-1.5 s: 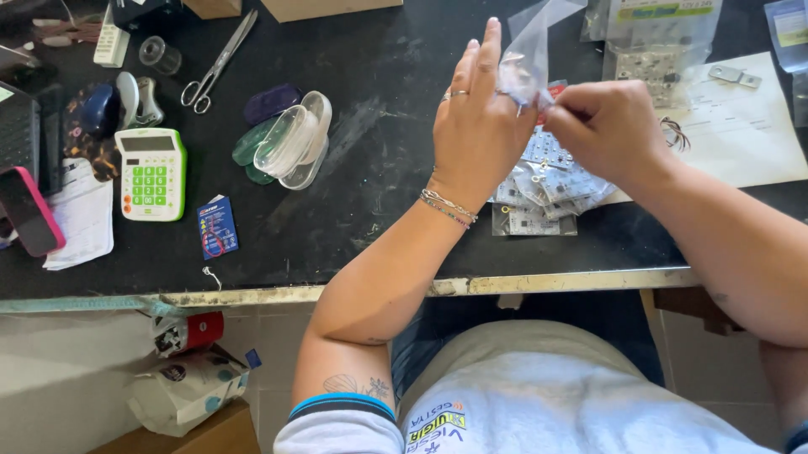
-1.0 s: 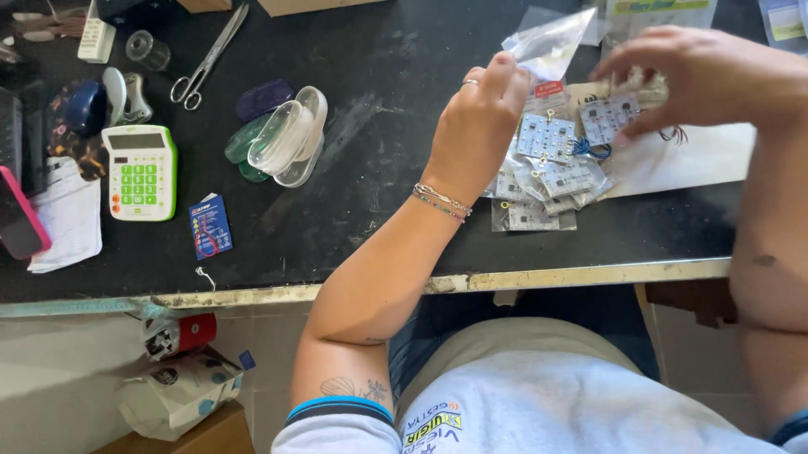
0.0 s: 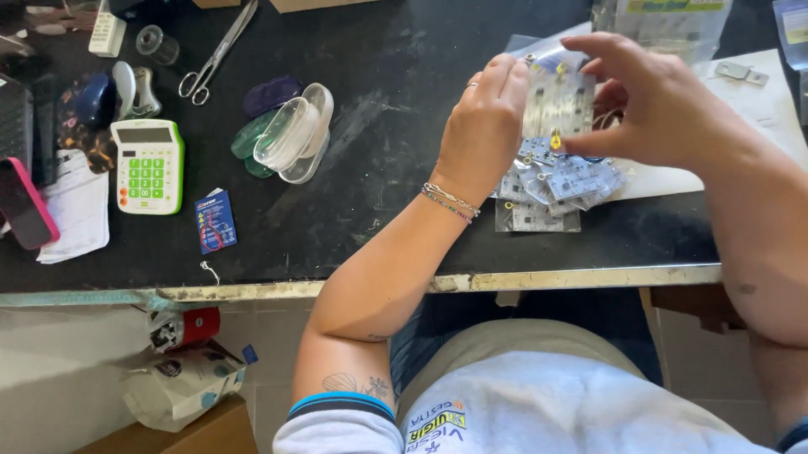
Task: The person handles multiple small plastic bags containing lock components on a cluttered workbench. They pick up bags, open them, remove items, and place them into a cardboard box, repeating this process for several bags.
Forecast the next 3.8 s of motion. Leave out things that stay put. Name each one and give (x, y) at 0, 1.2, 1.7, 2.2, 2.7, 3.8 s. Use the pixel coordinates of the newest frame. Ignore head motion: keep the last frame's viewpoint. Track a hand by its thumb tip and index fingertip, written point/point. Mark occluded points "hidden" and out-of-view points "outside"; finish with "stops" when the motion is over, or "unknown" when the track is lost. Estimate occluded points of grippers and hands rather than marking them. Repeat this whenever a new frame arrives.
circuit board with brown wires: (559, 103) (588, 87) (582, 85) (592, 83) (580, 71) (561, 67)
left hand: (502, 98)/(522, 64) (534, 103)/(558, 79) (521, 100)/(549, 76) (528, 96)/(546, 77) (541, 107)/(550, 93) (544, 99)/(544, 83)
right hand: (574, 155)/(564, 52) (565, 125)/(614, 23) (566, 114)/(602, 31) (571, 114)/(606, 33) (577, 105)/(614, 26) (559, 86)/(563, 109)

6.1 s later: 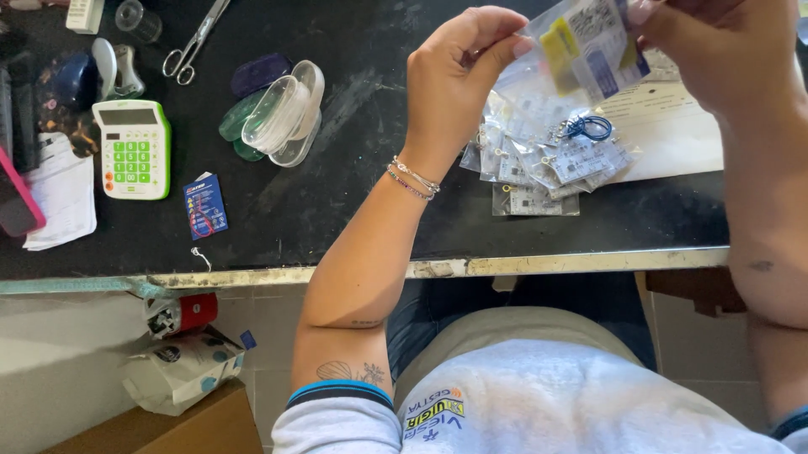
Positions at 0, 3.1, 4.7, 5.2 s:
clear plastic bag: (530, 107) (574, 99) hidden (479, 50)
circuit board with blue wires: (555, 129) (555, 129) (555, 129) (534, 111)
printed label card: (587, 48) (570, 68) hidden hidden
left hand: (525, 43)/(520, 26) (551, 75)/(563, 61) (466, 35)/(462, 43) (467, 24)/(456, 39)
right hand: (637, 10)/(649, 1) (590, 72)/(599, 51) (574, 101)/(586, 68) (561, 149)/(557, 85)

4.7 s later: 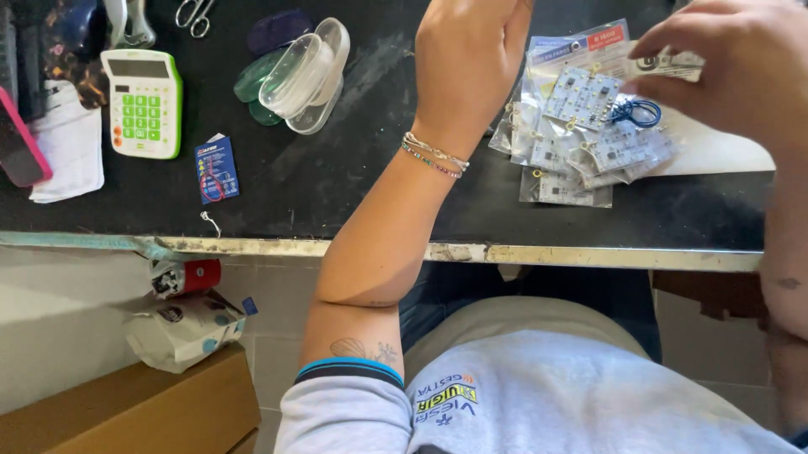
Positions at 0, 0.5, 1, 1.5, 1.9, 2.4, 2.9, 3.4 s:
clear plastic bag: hidden (539, 13) outside (626, 14) (634, 5) outside (609, 84) (622, 104)
circuit board with blue wires: (581, 97) (580, 90) (594, 76) (649, 17) (638, 31) (611, 69) (652, 22) (634, 62)
printed label card: hidden hidden outside hidden hidden hidden (646, 102) (627, 132)
left hand: outside/(517, 4) outside outside (596, 41)/outside (601, 57)/outside outside (633, 163)/(632, 116) (638, 89)/(677, 22)
right hand: (627, 82)/(646, 44) (608, 134)/(611, 62) (636, 101)/(643, 36) (697, 48)/(700, 22) (685, 43)/(708, 10) (656, 69)/(684, 44) (699, 5)/(745, 5) (652, 42)/(655, 12)

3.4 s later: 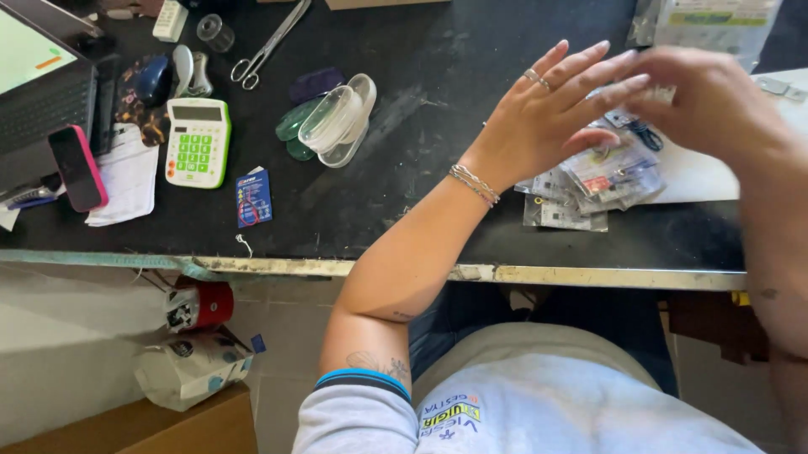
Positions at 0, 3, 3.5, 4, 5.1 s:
right hand: (628, 99)/(628, 76) (762, 400)/(764, 393) (696, 359)/(701, 380) (721, 395)/(760, 394) (697, 31)/(722, 58)

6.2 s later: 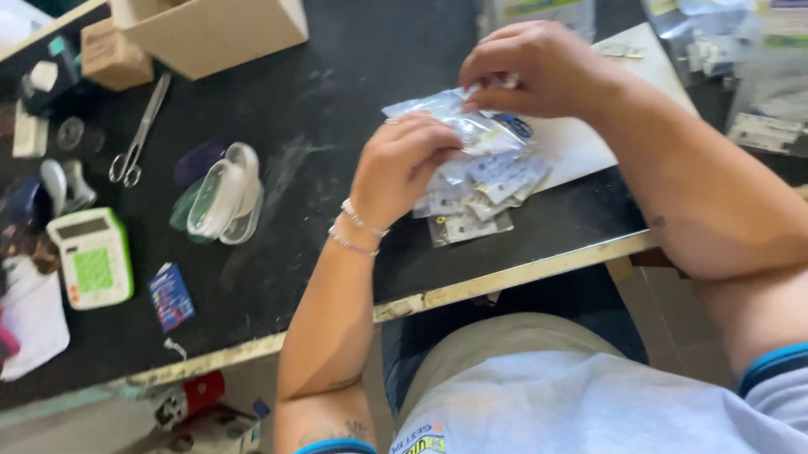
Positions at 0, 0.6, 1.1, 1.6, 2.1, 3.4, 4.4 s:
clear plastic bag: (454, 126) (451, 165) (455, 103) (371, 110) (385, 105) (444, 113) (448, 134)
circuit board with brown wires: hidden hidden (465, 132) (391, 128) (402, 125) (457, 138) (464, 164)
circuit board with blue wires: hidden hidden hidden (473, 104) (462, 117) (456, 146) (456, 146)
printed label card: (480, 134) (446, 139) (441, 77) (333, 80) (378, 78) (430, 89) (433, 106)
left hand: (457, 144)/(460, 146) (439, 153)/(444, 148) (440, 120)/(438, 96) (302, 96)/(315, 92) (334, 98)/(354, 92) (419, 116)/(392, 80) (400, 118)/(389, 86)
right hand: (465, 104)/(466, 89) (441, 186)/(422, 143) (469, 71)/(471, 58) (476, 119)/(447, 93) (458, 153)/(445, 108) (452, 92)/(443, 98) (460, 101)/(454, 106)

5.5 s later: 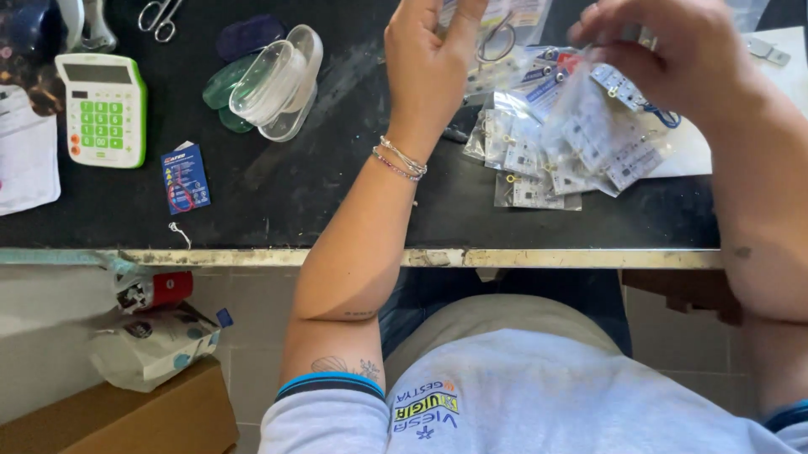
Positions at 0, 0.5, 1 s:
clear plastic bag: (499, 44) (589, 117) (595, 77)
printed label card: (499, 13) (598, 90) (599, 53)
left hand: outside (582, 85)/(610, 25) (578, 69)/(562, 10)
right hand: (593, 43)/(589, 36) (609, 76)/(657, 81) outside/(764, 26)

